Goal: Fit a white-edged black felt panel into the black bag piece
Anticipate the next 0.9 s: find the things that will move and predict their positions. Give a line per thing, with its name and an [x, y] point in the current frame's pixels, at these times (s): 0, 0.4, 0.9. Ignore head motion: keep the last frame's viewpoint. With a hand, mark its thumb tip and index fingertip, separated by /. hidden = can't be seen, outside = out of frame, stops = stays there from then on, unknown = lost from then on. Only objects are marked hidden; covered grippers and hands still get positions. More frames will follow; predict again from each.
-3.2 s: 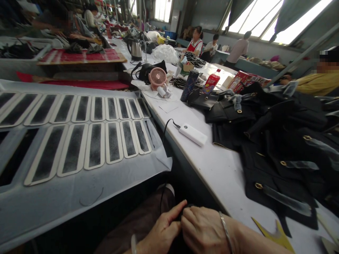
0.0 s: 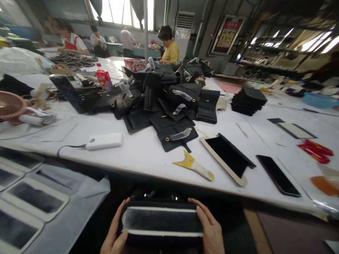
black bag piece: [162, 229] [158, 237] [161, 217]
white-edged black felt panel: [163, 221] [162, 228] [163, 218]
right hand: [200, 207]/[193, 202] [192, 215]/[193, 194] [173, 229]/[175, 193]

